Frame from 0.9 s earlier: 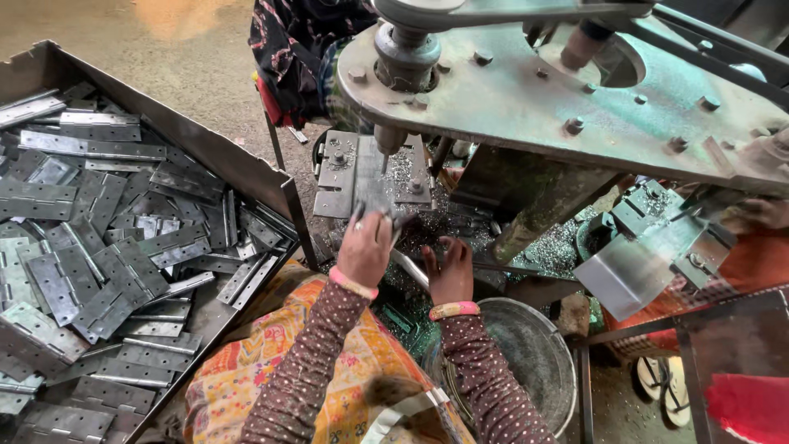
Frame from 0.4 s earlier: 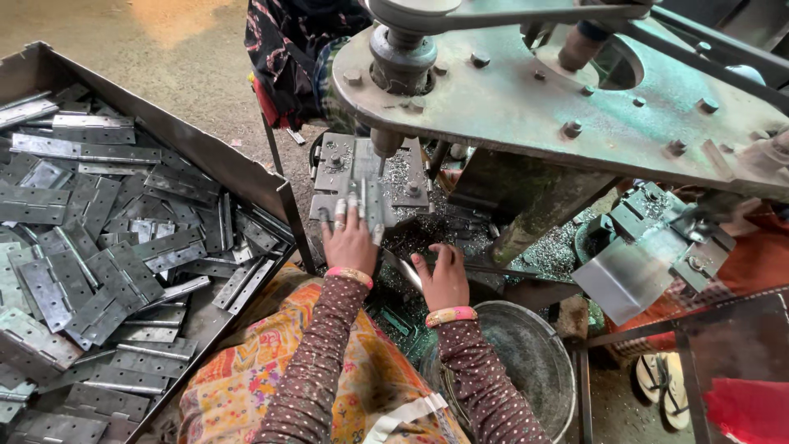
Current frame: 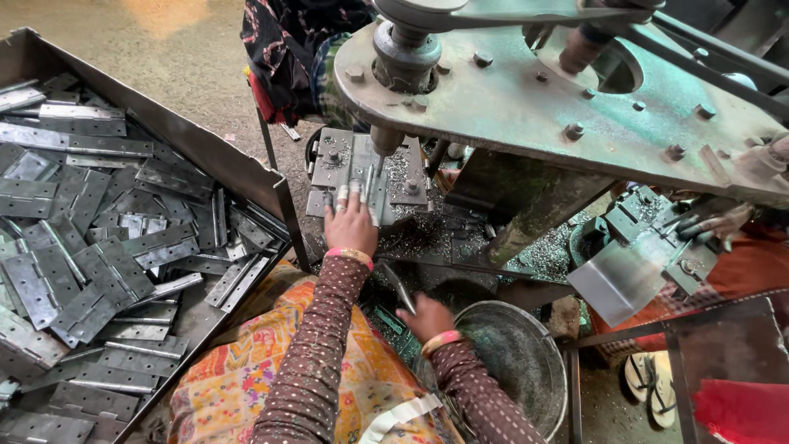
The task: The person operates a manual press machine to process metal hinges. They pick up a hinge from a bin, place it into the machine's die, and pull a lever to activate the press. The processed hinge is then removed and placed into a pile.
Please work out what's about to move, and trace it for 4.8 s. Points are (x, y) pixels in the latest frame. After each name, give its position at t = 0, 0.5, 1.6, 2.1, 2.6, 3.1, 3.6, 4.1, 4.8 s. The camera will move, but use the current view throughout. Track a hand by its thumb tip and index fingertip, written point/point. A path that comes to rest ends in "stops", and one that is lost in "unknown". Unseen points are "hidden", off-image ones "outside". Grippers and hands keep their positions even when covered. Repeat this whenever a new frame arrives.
steel hinge: (367, 189) (366, 178) (367, 155) (366, 152) (366, 152) (366, 152) (366, 152) (370, 143) hidden
steel hinge: hidden hidden hidden hidden (171, 230) (282, 178) (372, 205) (372, 194) (371, 167)
metal press lever handle: (401, 290) (403, 272) (404, 278) (428, 277) (428, 274) (410, 277) (404, 274) (406, 284) (405, 268)
left hand: (370, 214)/(364, 204) (369, 207)/(363, 199) (368, 191)/(365, 191) (265, 226)/(259, 210) (185, 241)/(181, 229) (280, 185)/(264, 165) (381, 218)/(367, 215) (371, 229)/(367, 216) (371, 202)/(369, 201)
right hand: (398, 311)/(416, 305) (402, 302)/(421, 292) (404, 306)/(423, 298) (423, 301)/(445, 296) (425, 300)/(446, 294) (408, 304)/(430, 295) (404, 303)/(424, 293) (404, 308)/(424, 300) (407, 297)/(426, 289)

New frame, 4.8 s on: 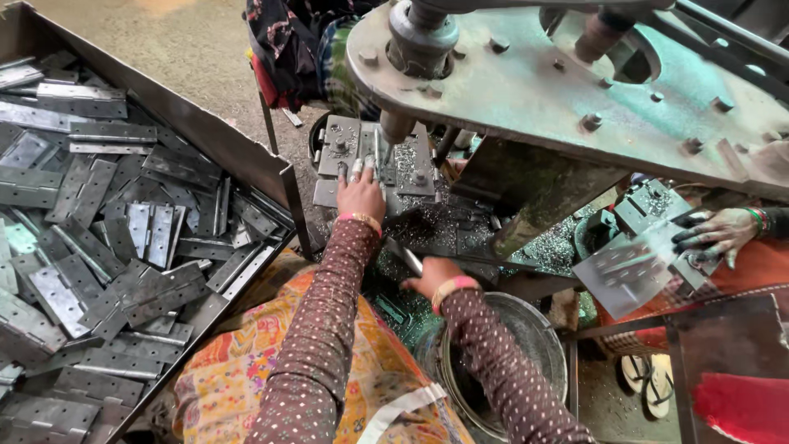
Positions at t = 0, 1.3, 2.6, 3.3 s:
steel hinge: (376, 154) (389, 217) (376, 175) (380, 169)
left hand: (375, 190)/(373, 189) (384, 238)/(383, 222) (375, 210)/(372, 203) (380, 204)/(376, 196)
right hand: (409, 287)/(428, 279) (420, 245)/(439, 241) (407, 305)/(425, 293) (410, 296)/(432, 284)

